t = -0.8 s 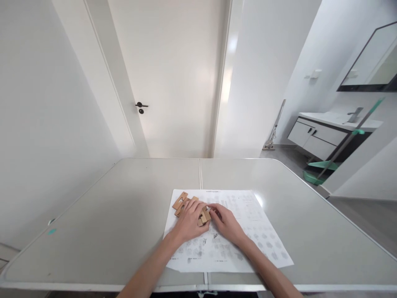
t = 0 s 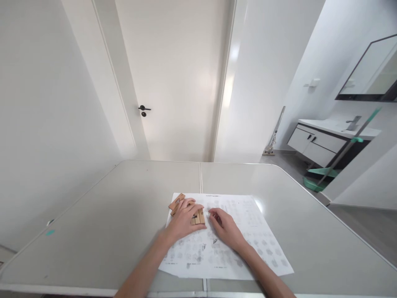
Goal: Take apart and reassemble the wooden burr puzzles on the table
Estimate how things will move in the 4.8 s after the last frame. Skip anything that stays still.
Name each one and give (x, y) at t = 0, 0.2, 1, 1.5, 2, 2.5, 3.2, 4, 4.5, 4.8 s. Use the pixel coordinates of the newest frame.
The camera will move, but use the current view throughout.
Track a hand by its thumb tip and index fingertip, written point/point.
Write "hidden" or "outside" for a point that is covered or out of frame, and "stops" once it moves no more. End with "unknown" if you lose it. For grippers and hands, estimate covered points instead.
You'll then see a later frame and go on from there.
brown slotted wooden puzzle pieces: (177, 203) (177, 203) (177, 202) (187, 196) (188, 196) (183, 199) (181, 200) (175, 200) stops
flat brown notched wooden piece: (190, 204) (190, 204) (190, 204) (190, 204) (190, 204) (186, 205) (184, 205) (179, 204) stops
pale notched wooden block: (193, 219) (190, 219) (185, 215) stops
left hand: (206, 229)/(205, 210) (202, 231)/(203, 209) (180, 205)/(176, 202) (190, 204)/(181, 200) (186, 202)/(179, 199) (180, 206)/(176, 198) (181, 208)/(176, 199) (175, 207)/(171, 198) (174, 207)/(169, 198) (173, 207)/(168, 199)

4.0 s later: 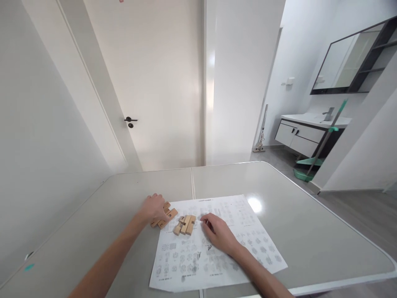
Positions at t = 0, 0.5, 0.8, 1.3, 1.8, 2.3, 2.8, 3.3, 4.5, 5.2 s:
brown slotted wooden puzzle pieces: (163, 214) (161, 213) (162, 214) (169, 213) (202, 211) (214, 213) (220, 209) (218, 213) (215, 223) (222, 216)
flat brown notched wooden piece: (169, 217) (167, 217) (167, 218) (175, 217) (207, 212) (212, 216) (215, 213) (211, 216) (196, 213) (203, 213)
left hand: (168, 219)/(164, 210) (166, 219)/(162, 211) (166, 220)/(160, 212) (171, 217)/(165, 215) (203, 214)/(200, 213) (212, 213)/(208, 216) (220, 216)/(222, 209) (213, 216)/(214, 207) (196, 207)/(202, 212) (204, 212)/(205, 218)
right hand: (205, 222)/(202, 223) (205, 222)/(201, 223) (205, 222)/(201, 223) (205, 222)/(201, 223) (211, 210)/(200, 204) (212, 206)/(205, 205) (217, 202)/(211, 206) (214, 206)/(211, 212) (207, 213)/(205, 219) (217, 205)/(213, 206)

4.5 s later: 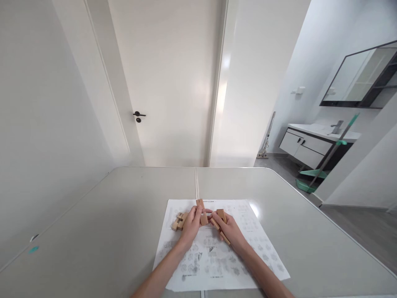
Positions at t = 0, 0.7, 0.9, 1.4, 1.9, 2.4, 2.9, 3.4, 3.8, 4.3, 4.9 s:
brown slotted wooden puzzle pieces: (220, 223) (227, 218) (229, 220) (228, 219) (229, 221) stops
flat brown notched wooden piece: (202, 212) (209, 212) (213, 219) (220, 224) (221, 226) (220, 225) (221, 226) (221, 227) stops
left hand: (202, 206)/(206, 212) (210, 212)/(210, 218) (214, 217)/(213, 222) (219, 222)/(218, 225) (220, 223)/(220, 225) (220, 223)/(220, 226) (219, 223)/(220, 226) (221, 226)/(221, 228) stops
right hand: (213, 213)/(210, 219) (223, 206)/(219, 207) (225, 206)/(220, 207) (223, 207)/(220, 213) (223, 207)/(221, 213) (222, 208)/(221, 215) stops

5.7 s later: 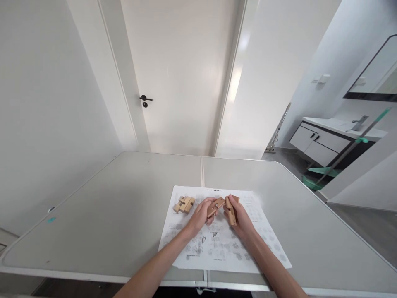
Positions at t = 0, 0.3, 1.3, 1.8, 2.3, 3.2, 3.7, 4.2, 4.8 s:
brown slotted wooden puzzle pieces: (231, 209) (228, 204) (229, 204) (228, 203) (225, 203) (219, 202) (219, 201) (220, 202) (216, 199)
flat brown notched wooden piece: (215, 206) (213, 199) (216, 206) (214, 204) (212, 203) (211, 199) (210, 198) (204, 195) (207, 194)
left hand: (212, 199)/(219, 201) (214, 199)/(215, 192) (223, 211)/(220, 223) (220, 208)/(218, 221) (218, 208)/(215, 219) (214, 205)/(216, 212) (213, 201)/(215, 212) (205, 196)/(205, 190) (205, 192)/(210, 194)
right hand: (229, 195)/(228, 205) (232, 194)/(232, 206) (236, 192)/(225, 190) (231, 195)/(226, 188) unknown

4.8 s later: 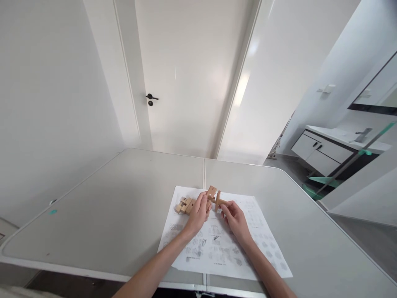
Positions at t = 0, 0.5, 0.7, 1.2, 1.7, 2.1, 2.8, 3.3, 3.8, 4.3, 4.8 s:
left hand: (208, 194)/(213, 196) (211, 196)/(215, 196) (212, 197)/(217, 196) (213, 197)/(217, 191) (217, 200)/(218, 192) (219, 204)/(218, 193) (213, 200)/(211, 198) (218, 204)/(216, 216) (220, 205)/(221, 218) (221, 205)/(223, 209) (222, 206)/(217, 194)
right hand: (223, 204)/(223, 209) (219, 208)/(220, 211) (218, 208)/(220, 212) (218, 209)/(217, 213) (218, 209)/(218, 212) (218, 209)/(219, 213) (224, 205)/(223, 208) (224, 207)/(224, 212) (223, 207)/(222, 212) (223, 206)/(222, 211) (217, 210)/(221, 218)

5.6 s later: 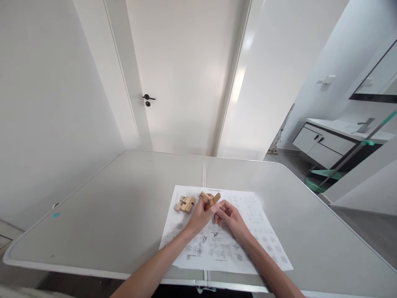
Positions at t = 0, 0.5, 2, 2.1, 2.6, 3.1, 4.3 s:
brown slotted wooden puzzle pieces: (213, 201) (214, 200) (245, 190) stops
flat brown notched wooden piece: (207, 199) (208, 198) (243, 187) stops
pale notched wooden block: (190, 204) (190, 204) (190, 204) (190, 204) (209, 215) (212, 213) (218, 202)
pale notched wooden block: (185, 204) (185, 204) (185, 204) (200, 215) stops
pale notched wooden block: (179, 204) (179, 204) (195, 216) (195, 216) (195, 212) (201, 203) (197, 196)
left hand: (218, 205)/(215, 200) (217, 201)/(214, 197) (198, 206)/(198, 198) (200, 219)/(199, 200) (200, 227)/(197, 208) (207, 223)/(204, 201) (199, 196)/(202, 199)
right hand: (217, 208)/(218, 214) (220, 205)/(220, 212) (225, 200)/(223, 204) (217, 206)/(217, 206) (208, 226)/(208, 207) (213, 225)/(210, 205) (219, 206)/(215, 203)

